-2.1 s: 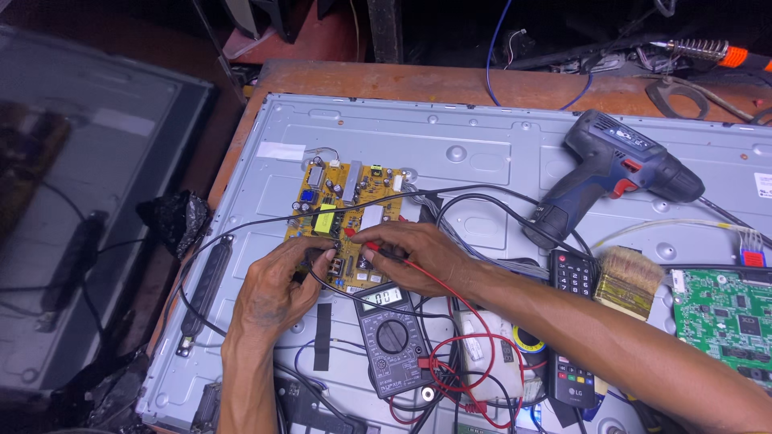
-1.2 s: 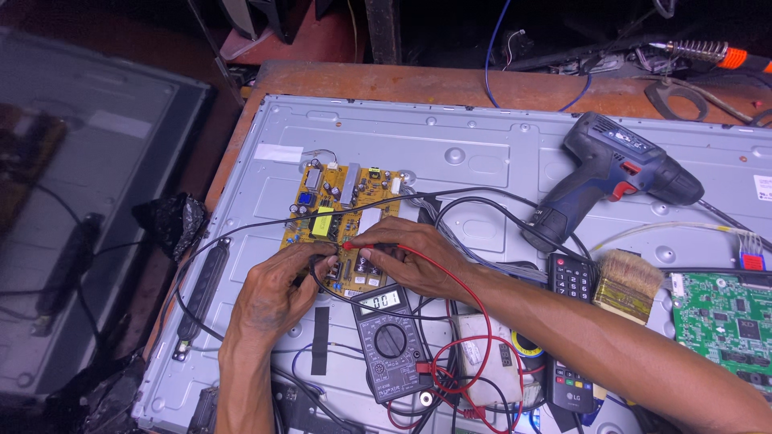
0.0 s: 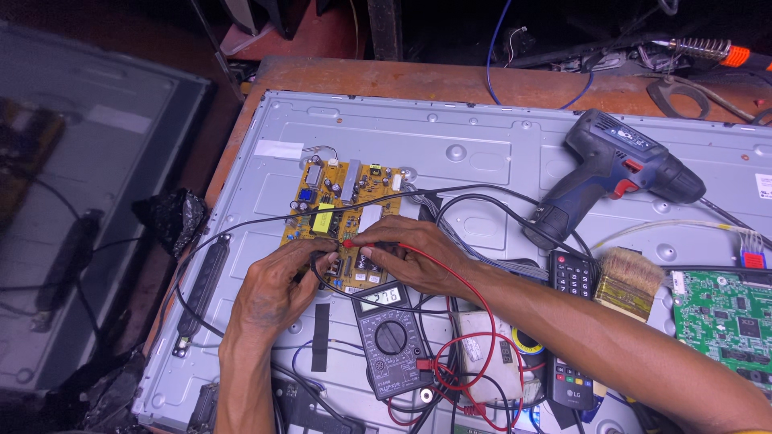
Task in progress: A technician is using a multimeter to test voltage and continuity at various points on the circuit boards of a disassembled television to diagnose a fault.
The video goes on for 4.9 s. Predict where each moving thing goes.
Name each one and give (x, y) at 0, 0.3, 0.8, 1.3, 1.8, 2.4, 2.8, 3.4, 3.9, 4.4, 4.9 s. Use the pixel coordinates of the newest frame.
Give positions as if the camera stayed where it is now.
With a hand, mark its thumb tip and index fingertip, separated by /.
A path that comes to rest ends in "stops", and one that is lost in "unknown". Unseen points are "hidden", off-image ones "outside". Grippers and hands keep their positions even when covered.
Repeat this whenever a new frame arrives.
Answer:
red multimeter probe: (362, 244) (362, 243) (362, 244) (396, 217) (409, 222) (410, 222) (407, 223) (402, 234) (366, 240) (329, 232) (329, 221)
black multimeter probe: (322, 254) (322, 254) (322, 255) (313, 248) (348, 214) (352, 227) (343, 216) (363, 239) (374, 233) (386, 226) (420, 207)
left hand: (334, 254)/(339, 247) (333, 254)/(339, 247) (333, 253)/(337, 248) (330, 254)/(329, 238) (365, 228)/(365, 216) (368, 232)/(368, 222) (360, 230)/(354, 211) (375, 249)/(365, 204) (376, 262)/(374, 227) (329, 220)/(335, 205) (352, 221)/(347, 196)
right hand: (366, 249)/(349, 240) (366, 249)/(349, 241) (367, 247)/(351, 241) (400, 211)/(394, 216) (411, 222)/(407, 220) (408, 223)/(403, 222) (407, 223)/(402, 220) (393, 233)/(382, 217) (383, 259)/(375, 245) (393, 234)/(377, 215) (410, 211)/(409, 197)

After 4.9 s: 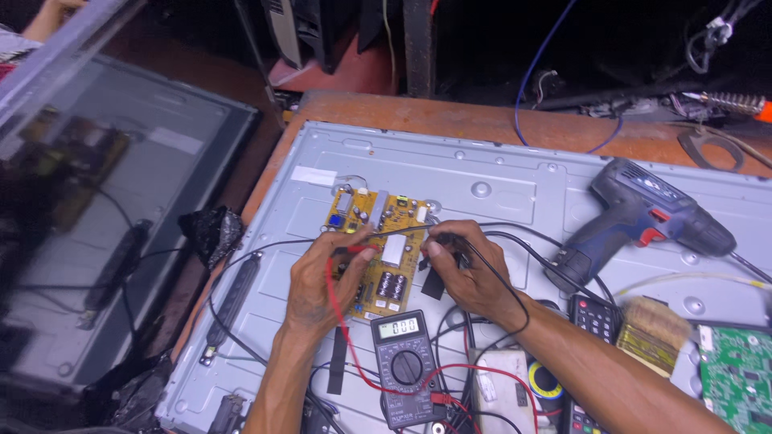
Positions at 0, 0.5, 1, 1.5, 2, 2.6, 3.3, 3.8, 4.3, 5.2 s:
red multimeter probe: (357, 250) (373, 257) (382, 258) stops
black multimeter probe: (443, 242) (439, 245) (432, 247) (431, 247) (429, 247) stops
left hand: (378, 251)/(375, 228) (388, 265)/(384, 251) (394, 269)/(382, 267) (395, 268)/(380, 270) (395, 268)/(384, 262) stops
right hand: (433, 245)/(433, 232) (436, 241)/(432, 230) (428, 246)/(425, 231) (426, 248)/(423, 230) (423, 250)/(420, 234) (419, 253)/(416, 237) stops

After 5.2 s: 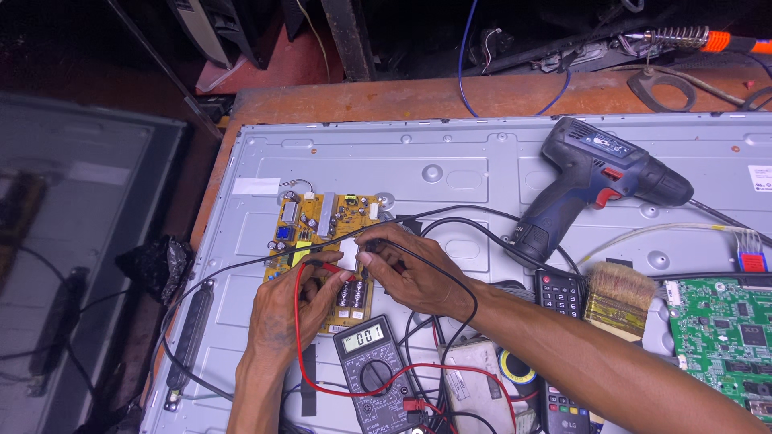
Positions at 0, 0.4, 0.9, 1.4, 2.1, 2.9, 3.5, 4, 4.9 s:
red multimeter probe: (333, 268) (333, 267) (332, 267) (331, 268) (332, 268) (332, 269) (333, 268) (316, 263) (273, 254)
black multimeter probe: (370, 248) (370, 248) (370, 248) (369, 247) (369, 247) (369, 247) (370, 247) (400, 222) (404, 211)
left hand: (347, 277)/(338, 270) (347, 278)/(336, 274) (347, 277)/(335, 277) (347, 277)/(337, 273) (348, 277)/(339, 264) (349, 278)/(340, 269) (348, 277)/(341, 269) (332, 268)/(321, 257) (269, 265)/(278, 247)
right hand: (365, 259)/(361, 244) (364, 258)/(361, 244) (364, 259)/(360, 245) (365, 258)/(361, 241) (363, 257)/(361, 242) (364, 257)/(360, 243) (363, 257)/(361, 242) (390, 229)/(388, 209) (405, 211)/(404, 207)

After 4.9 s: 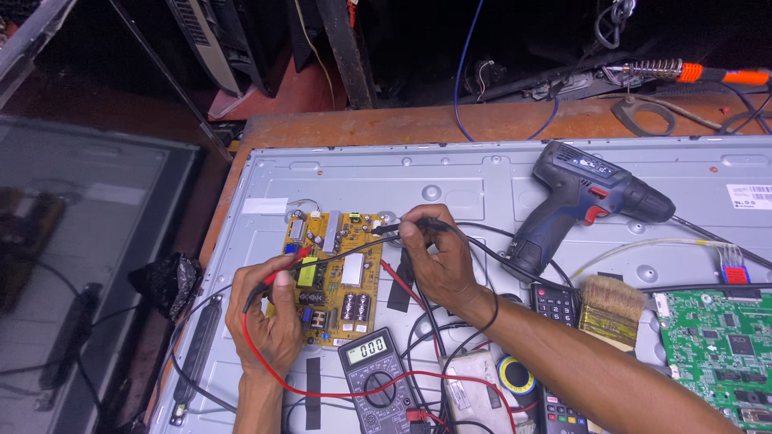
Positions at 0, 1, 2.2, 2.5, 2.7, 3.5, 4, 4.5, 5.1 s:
red multimeter probe: (285, 266) (277, 286) (301, 346) (303, 348) (304, 350) outside (353, 397) (362, 389) (362, 408)
black multimeter probe: (405, 227) (398, 248) (397, 321) (399, 321) (402, 321) (462, 407) (563, 399) outside outside
left hand: (280, 276)/(289, 260) (262, 287)/(287, 284) (294, 342)/(314, 344) (297, 343)/(315, 344) (302, 344)/(318, 344) outside outside/(360, 378) outside/(372, 370) outside/(371, 385)
right hand: (407, 227)/(405, 223) (392, 252)/(385, 240) (379, 322)/(387, 321) (382, 321)/(392, 323) (378, 322)/(390, 320) outside/(458, 432) outside outside outside

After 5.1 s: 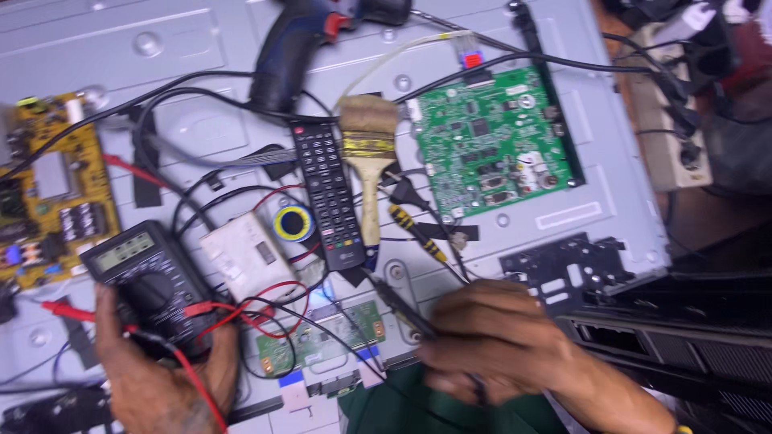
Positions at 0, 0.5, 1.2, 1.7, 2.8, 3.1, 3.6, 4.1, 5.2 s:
black digital multimeter: (153, 293) (203, 331) (202, 324) (204, 327) (192, 329) stops
red multimeter probe: (90, 318) (137, 378) (136, 376) (128, 365) (129, 366) (188, 360) (252, 366) (241, 378) (249, 378)
black multimeter probe: (404, 310) (337, 326) (313, 262) (308, 261) (310, 267) (308, 282) (316, 280) (315, 277) (317, 327)
left hand: (224, 321)/(99, 290) (263, 363)/(154, 355) (262, 377)/(140, 362) (249, 359)/(135, 351) (246, 353)/(150, 348) (254, 361)/(230, 346) (313, 400)/(292, 368) (276, 408)/(275, 386) (259, 397)/(268, 370)
right hand: (427, 378)/(421, 350) (354, 376)/(336, 365) (349, 299)/(301, 282) (338, 305)/(308, 279) (340, 305)/(308, 279) (337, 319)/(311, 296) (358, 300)/(319, 292) (352, 300)/(320, 294) (342, 340)/(314, 337)

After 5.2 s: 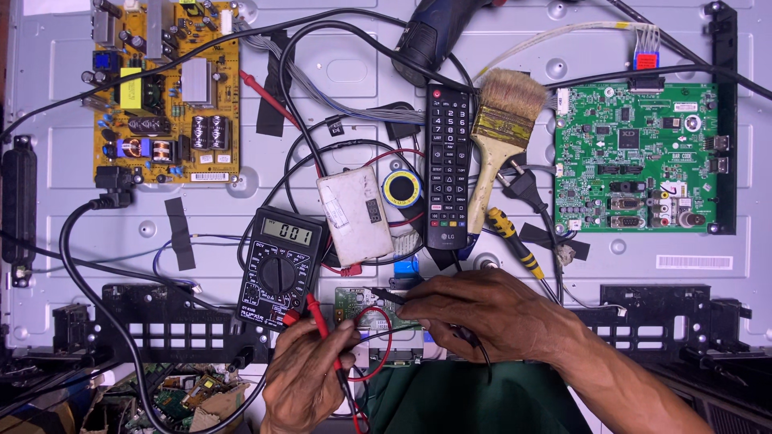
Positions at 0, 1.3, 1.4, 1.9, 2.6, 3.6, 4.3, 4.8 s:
red multimeter probe: (322, 329) (330, 336) (332, 333) (325, 337) (328, 324) (370, 312) (394, 282) (405, 283)
black multimeter probe: (404, 303) (406, 302) (407, 301) (405, 298) (403, 298) hidden (334, 350) (332, 360)
left hand: (327, 349)/(342, 327) (323, 371)/(326, 350) (324, 369)/(328, 352) (317, 356)/(329, 340) (336, 344)/(340, 336) (380, 348)/(363, 292) (348, 352)/(345, 334) (344, 356)/(337, 343)
right hand: (425, 323)/(400, 312) (423, 316)/(402, 302) (424, 318)/(403, 304) (423, 315)/(403, 302) (423, 317)/(404, 303) (380, 340)/(358, 329) (406, 301)/(403, 284) (409, 290)/(405, 284)

